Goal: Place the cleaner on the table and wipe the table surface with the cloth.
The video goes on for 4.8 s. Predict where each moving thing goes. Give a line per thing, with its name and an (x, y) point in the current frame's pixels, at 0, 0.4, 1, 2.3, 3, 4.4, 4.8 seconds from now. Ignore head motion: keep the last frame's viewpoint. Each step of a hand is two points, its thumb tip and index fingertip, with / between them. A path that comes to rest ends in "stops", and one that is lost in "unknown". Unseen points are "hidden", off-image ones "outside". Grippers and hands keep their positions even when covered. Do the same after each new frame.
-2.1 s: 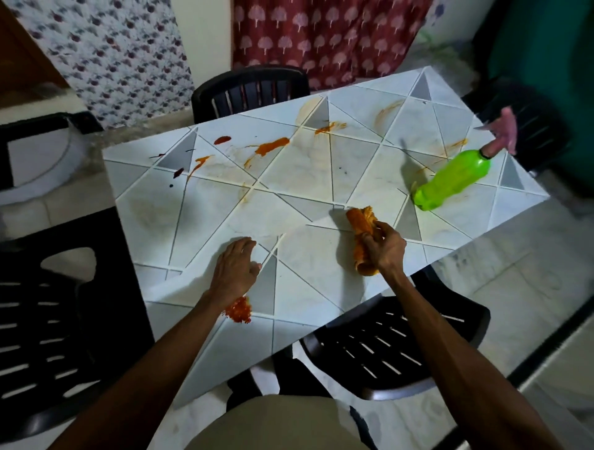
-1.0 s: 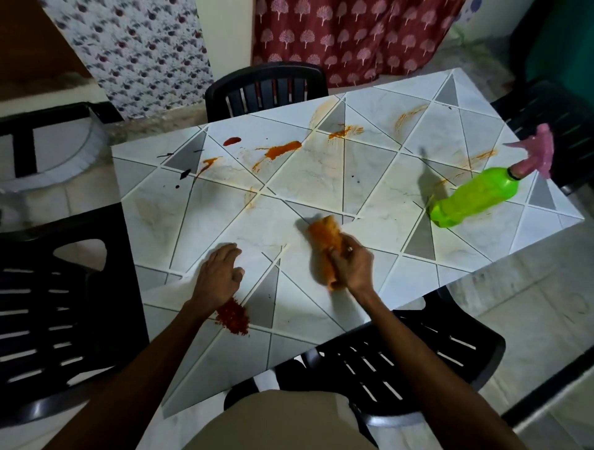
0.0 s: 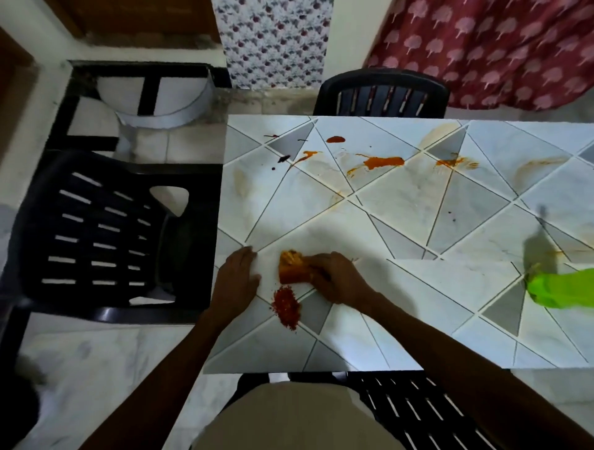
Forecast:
orange cloth: (297, 267) (275, 230) (275, 272) (284, 297) (319, 303) (305, 262) (296, 285)
left hand: (258, 278)/(251, 255) (244, 295)/(239, 272) (237, 303)/(231, 276) (251, 314)/(249, 287) (250, 314)/(250, 285) (246, 319)/(245, 291) (247, 307)/(244, 288)
right hand: (309, 275)/(302, 261) (282, 235)/(281, 222) (288, 280)/(278, 260) (302, 317)/(299, 287) (325, 322)/(333, 312) (317, 278)/(313, 265) (304, 281)/(300, 266)

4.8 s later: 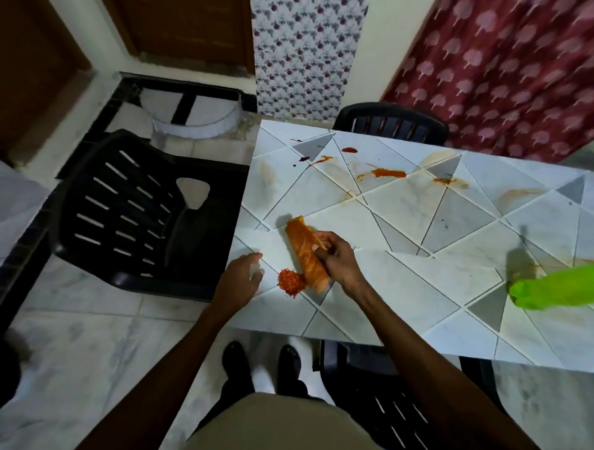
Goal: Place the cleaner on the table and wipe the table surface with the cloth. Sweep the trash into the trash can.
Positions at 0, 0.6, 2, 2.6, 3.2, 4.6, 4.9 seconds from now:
orange cloth: (307, 253) (122, 325) outside outside outside outside outside
black trash can with liner: (7, 371) (7, 371) (7, 371) (7, 371) (9, 382) outside (18, 420)
left hand: (261, 269)/(260, 254) (65, 313)/(85, 296) outside outside outside outside outside
right hand: (314, 250)/(313, 238) (105, 323)/(104, 315) outside outside outside outside outside

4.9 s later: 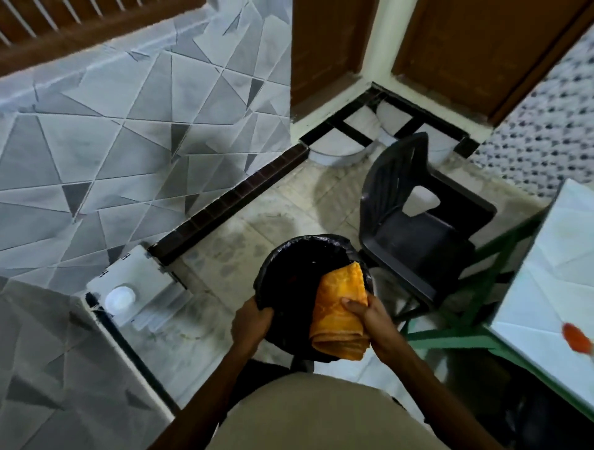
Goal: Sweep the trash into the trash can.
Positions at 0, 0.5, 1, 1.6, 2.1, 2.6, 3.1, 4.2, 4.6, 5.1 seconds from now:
orange cloth: (340, 311) (451, 406) outside outside (568, 323) (537, 398) outside outside (588, 402) outside
black trash can with liner: (309, 295) (398, 373) (497, 425) (497, 411) (505, 406) stops
left hand: (269, 307)/(267, 303) (349, 373)/(342, 363) (448, 417)/(449, 423) (471, 422)/(459, 427) (478, 423)/(480, 433) (476, 420)/(462, 421) (481, 423)/(465, 422) (486, 417)/(468, 420) (477, 414)/(466, 423) (477, 422)/(469, 425)
right hand: (338, 300)/(343, 291) (464, 399)/(455, 381) outside/(583, 439) outside (568, 345)/(561, 315) (554, 407)/(524, 377) outside outside/(584, 316) outside/(563, 371) outside

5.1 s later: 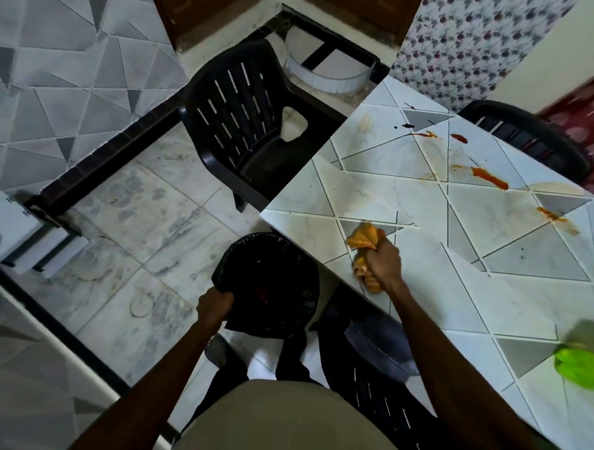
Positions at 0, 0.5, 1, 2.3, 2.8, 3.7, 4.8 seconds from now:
orange cloth: (367, 252) (318, 266) (351, 185) (112, 179) (32, 115) (82, 176) (5, 102)
black trash can with liner: (266, 284) (265, 285) (253, 283) (79, 192) outside (63, 179) outside
left hand: (228, 295)/(227, 299) (228, 295)/(226, 299) (216, 297)/(212, 302) (70, 221)/(77, 225) outside (70, 205)/(70, 206) (5, 127)/(15, 130)
right hand: (361, 245)/(366, 245) (317, 262)/(316, 253) (349, 182)/(358, 177) (109, 160)/(114, 177) (31, 102)/(30, 106) (84, 170)/(82, 170) (1, 88)/(19, 101)

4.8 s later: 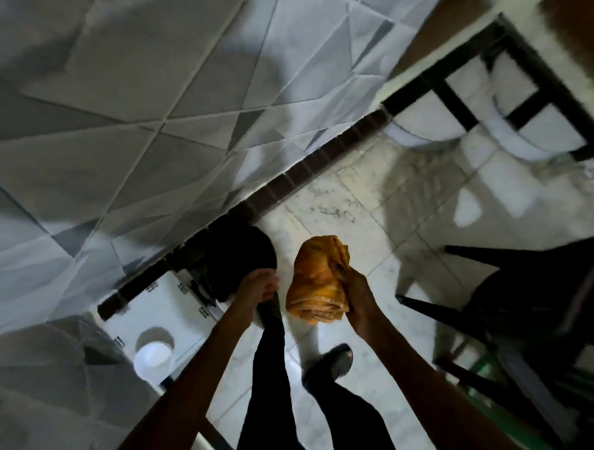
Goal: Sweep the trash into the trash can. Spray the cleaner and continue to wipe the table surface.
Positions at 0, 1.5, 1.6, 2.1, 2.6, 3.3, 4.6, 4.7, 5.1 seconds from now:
orange cloth: (318, 279) outside outside outside outside outside outside outside outside
left hand: (271, 277)/(277, 276) outside outside outside outside outside outside outside outside
right hand: (326, 264)/(322, 264) outside outside outside outside outside outside outside outside

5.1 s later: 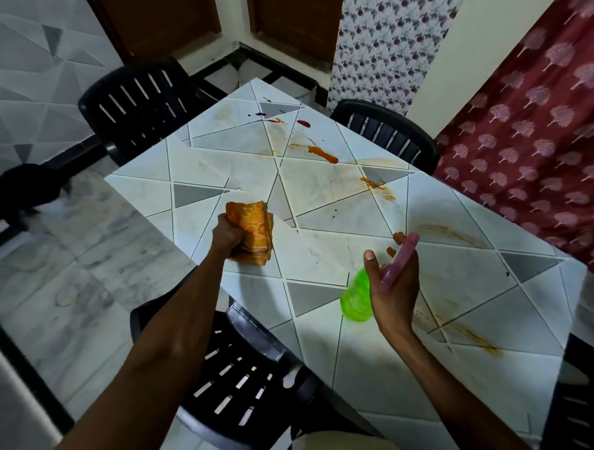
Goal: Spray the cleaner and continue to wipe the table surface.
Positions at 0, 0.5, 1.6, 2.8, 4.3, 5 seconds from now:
green spray bottle with pink trigger: (365, 291) (375, 295) (545, 398) (397, 295) outside outside
left hand: (244, 235)/(231, 222) (321, 300)/(321, 271) (484, 297)/(476, 260) (362, 229)/(342, 205) (419, 351)/(405, 299) (304, 317)/(276, 280)
right hand: (371, 251)/(398, 235) (387, 263)/(399, 236) outside (410, 223)/(408, 213) (567, 449)/(557, 414) (378, 361)/(362, 344)

